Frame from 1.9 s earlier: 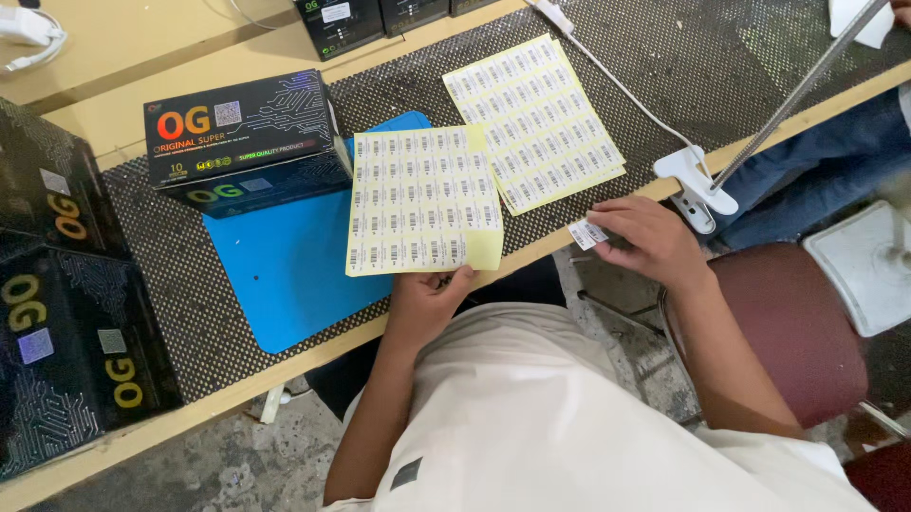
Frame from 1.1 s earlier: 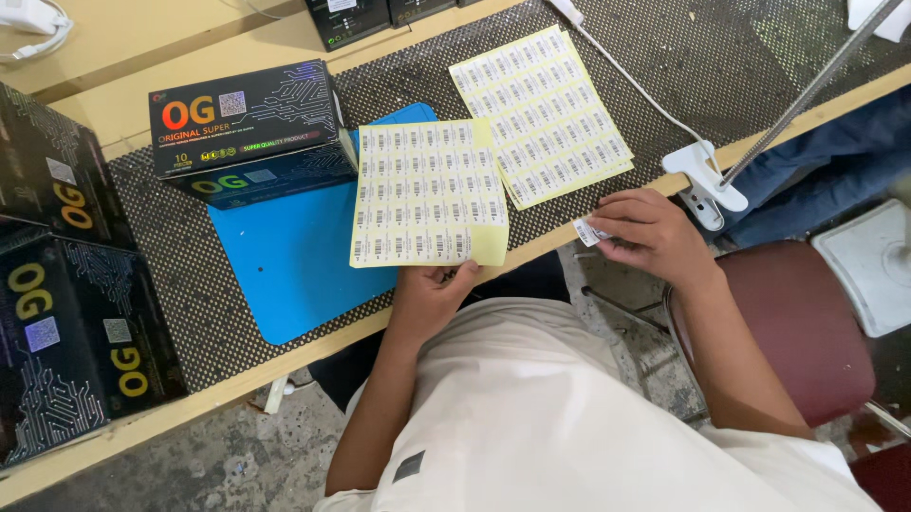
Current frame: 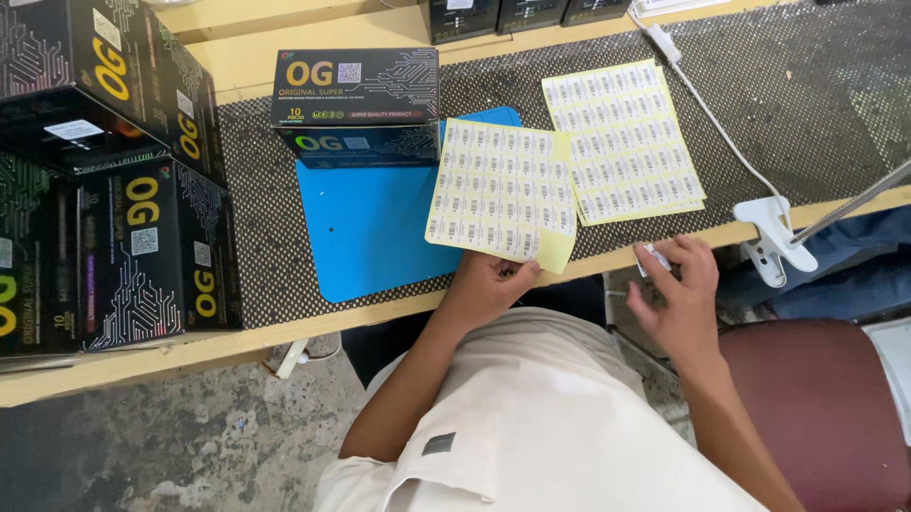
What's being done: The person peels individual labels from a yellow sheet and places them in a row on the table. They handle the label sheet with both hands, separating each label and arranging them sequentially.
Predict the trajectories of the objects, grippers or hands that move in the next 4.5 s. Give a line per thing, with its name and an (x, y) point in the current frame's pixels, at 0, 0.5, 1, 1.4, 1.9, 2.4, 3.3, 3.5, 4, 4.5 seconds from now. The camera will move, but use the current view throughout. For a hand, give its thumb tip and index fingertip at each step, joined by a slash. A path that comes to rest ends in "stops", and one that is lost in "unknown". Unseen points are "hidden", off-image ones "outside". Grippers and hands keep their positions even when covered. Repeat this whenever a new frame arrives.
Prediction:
small white barcode label: (562, 171) (566, 171) (568, 164) (570, 162) (563, 150) (560, 152) (562, 149) (561, 150) (560, 147) (562, 155)
left hand: (537, 273)/(538, 249) (546, 264)/(532, 274) (537, 269)/(531, 234) (546, 248)/(546, 249) (533, 259)/(536, 268) (534, 249)/(539, 266) (525, 241)/(519, 227) (521, 238)/(515, 221) (517, 233)/(514, 206) (514, 240)/(513, 208)
right hand: (634, 288)/(637, 257) (618, 298)/(630, 262) (534, 252)/(537, 204) (545, 252)/(542, 222) (552, 253)/(547, 228) (548, 250)/(542, 219) (544, 248)/(550, 219) (541, 253)/(549, 222) (546, 239)/(555, 236) (544, 261)/(555, 234)

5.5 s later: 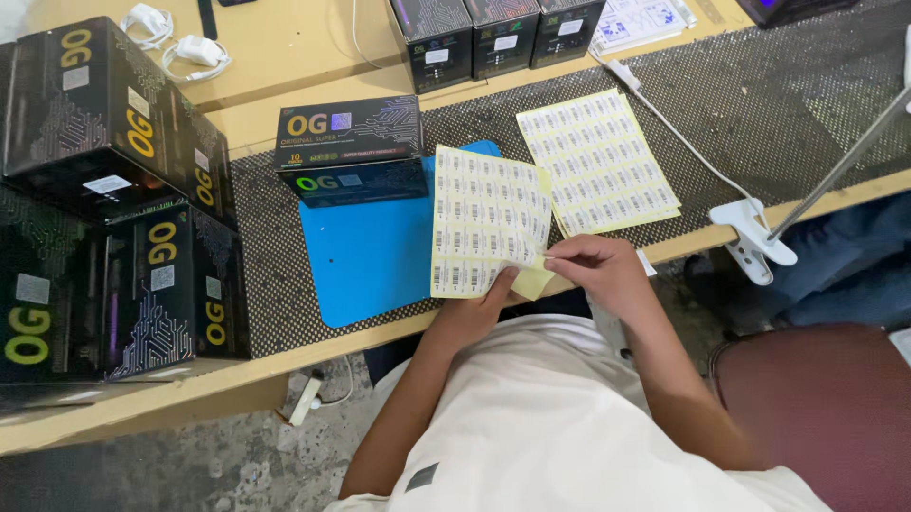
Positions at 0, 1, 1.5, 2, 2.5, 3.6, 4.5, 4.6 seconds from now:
small white barcode label: (542, 259) (611, 263) (610, 268) (609, 270) stops
right hand: (551, 273)/(550, 261) (623, 275)/(622, 258) (619, 280)/(623, 249) (617, 285)/(622, 253) (611, 290)/(609, 265) (612, 291)/(605, 272) stops

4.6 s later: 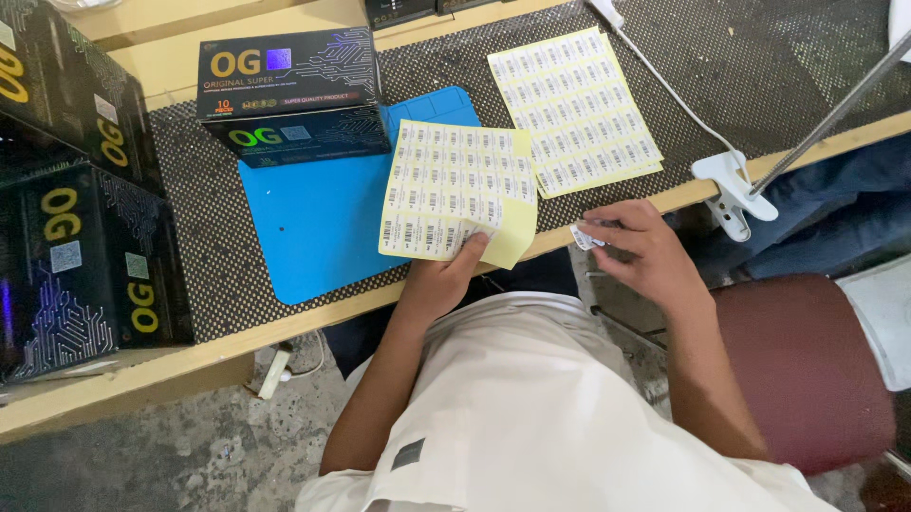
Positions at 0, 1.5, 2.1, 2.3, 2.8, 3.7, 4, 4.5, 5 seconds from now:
yellow barcode label sheet: (458, 192) (484, 164) (493, 172) (489, 186) (493, 198) (468, 213) (460, 202) stops
small white barcode label: (527, 189) (560, 185) (559, 186) (555, 186) (556, 190) (533, 200) (532, 193) (534, 199) (530, 204)
small white barcode label: (524, 168) (573, 134) (578, 146) (570, 158) (571, 159) (542, 175) hidden hidden hidden
left hand: (480, 240)/(468, 208) (501, 251)/(507, 219) (469, 242)/(467, 202) (468, 242)/(472, 204) (476, 254)/(472, 213) (457, 267)/(442, 222) (461, 258)/(453, 218) (464, 267)/(455, 218) (471, 257)/(462, 222)
right hand: (591, 254)/(582, 239) (532, 221)/(544, 158) (542, 220)/(547, 170) (546, 215)/(542, 182) (551, 210)/(538, 184) (518, 242)/(510, 201) (531, 226)/(532, 180) (533, 223)/(540, 201) (523, 224)/(526, 206)

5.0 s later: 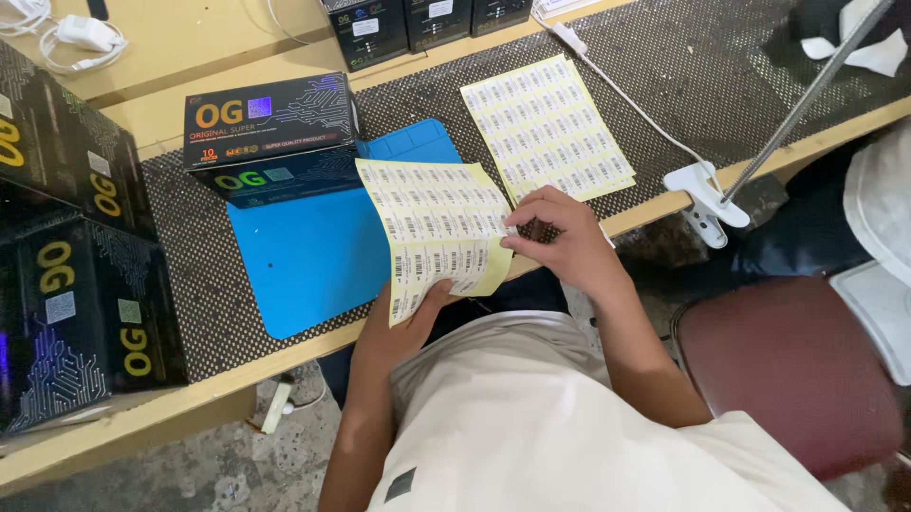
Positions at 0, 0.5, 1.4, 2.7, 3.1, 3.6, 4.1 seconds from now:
yellow barcode label sheet: (441, 233) (441, 235) (425, 237) stops
small white barcode label: (510, 229) (508, 226) (587, 211) (541, 259) stops
small white barcode label: hidden hidden (485, 188) (493, 210) stops
left hand: (454, 285)/(445, 250) (438, 290)/(444, 256) (417, 279)/(410, 245) (401, 287)/(381, 249) (407, 284)/(385, 249) stops
right hand: (505, 248)/(506, 230) (510, 242)/(509, 237) (582, 218)/(584, 216) (554, 273)/(551, 247) (545, 280)/(544, 263) (548, 285)/(544, 252) (544, 278)/(538, 262)

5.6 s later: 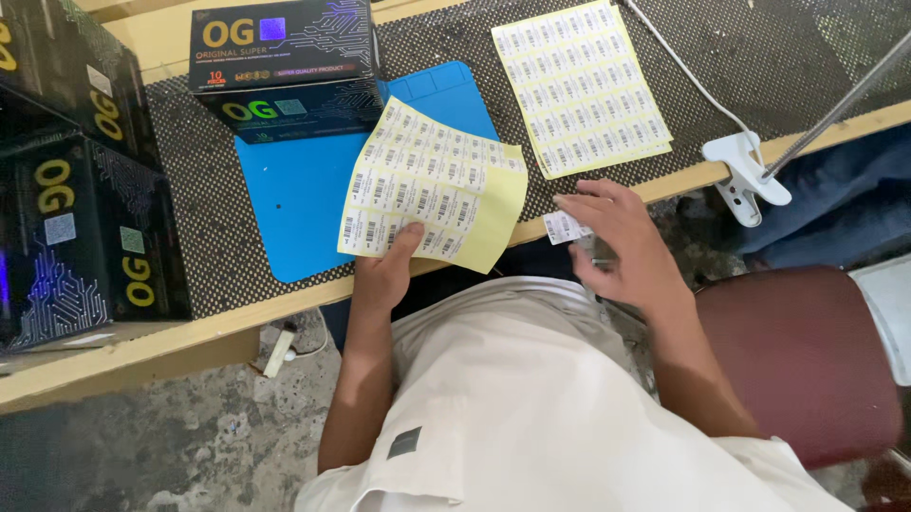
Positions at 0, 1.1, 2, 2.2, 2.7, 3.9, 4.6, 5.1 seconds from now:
yellow barcode label sheet: (433, 186) (435, 191) (473, 238) (462, 259) (451, 253) (438, 250) (429, 249) (430, 240)
small white barcode label: (512, 164) hidden (541, 192) (538, 227) (509, 229) (508, 221) (490, 206) (493, 198)
left hand: (420, 232)/(402, 199) (426, 235)/(416, 196) (449, 272)/(437, 207) (426, 274)/(441, 229) (410, 285)/(412, 228) (396, 282)/(418, 246) (393, 281)/(418, 269) (397, 280)/(416, 252)
right hand: (568, 255)/(557, 217) (553, 267)/(536, 227) (540, 254)/(549, 182) (533, 269)/(528, 215) (512, 257)/(502, 233) (510, 245)/(507, 225) (495, 229)/(494, 211) (501, 211)/(508, 202)

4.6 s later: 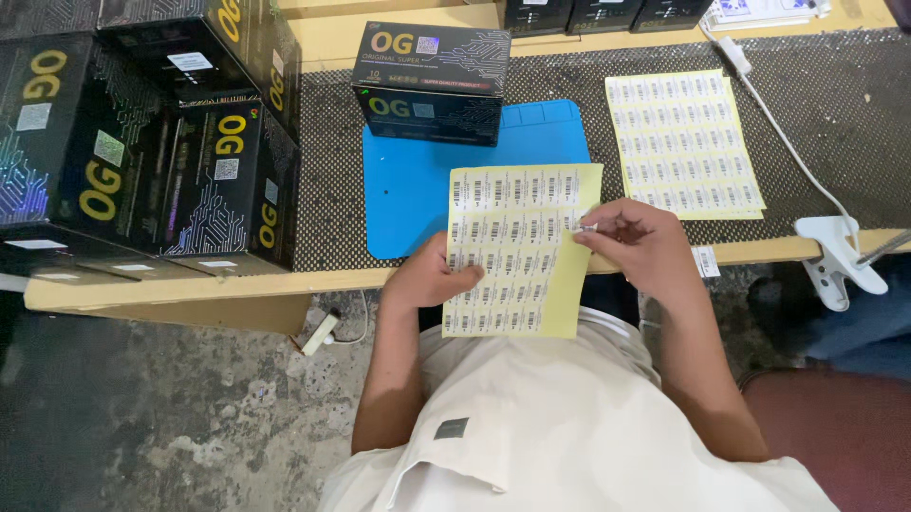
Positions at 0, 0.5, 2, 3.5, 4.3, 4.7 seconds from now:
small white barcode label: (582, 225) (588, 217) (616, 259) (615, 261) (628, 258) (629, 254)
left hand: (481, 270)/(507, 264) (482, 272)/(505, 251) (480, 266)/(506, 238) (478, 260)/(503, 230) stops
right hand: (582, 247)/(585, 230) (593, 230)/(602, 224) (620, 278)/(628, 243) (610, 284)/(621, 257) (605, 304)/(619, 242) (620, 307)/(617, 263)

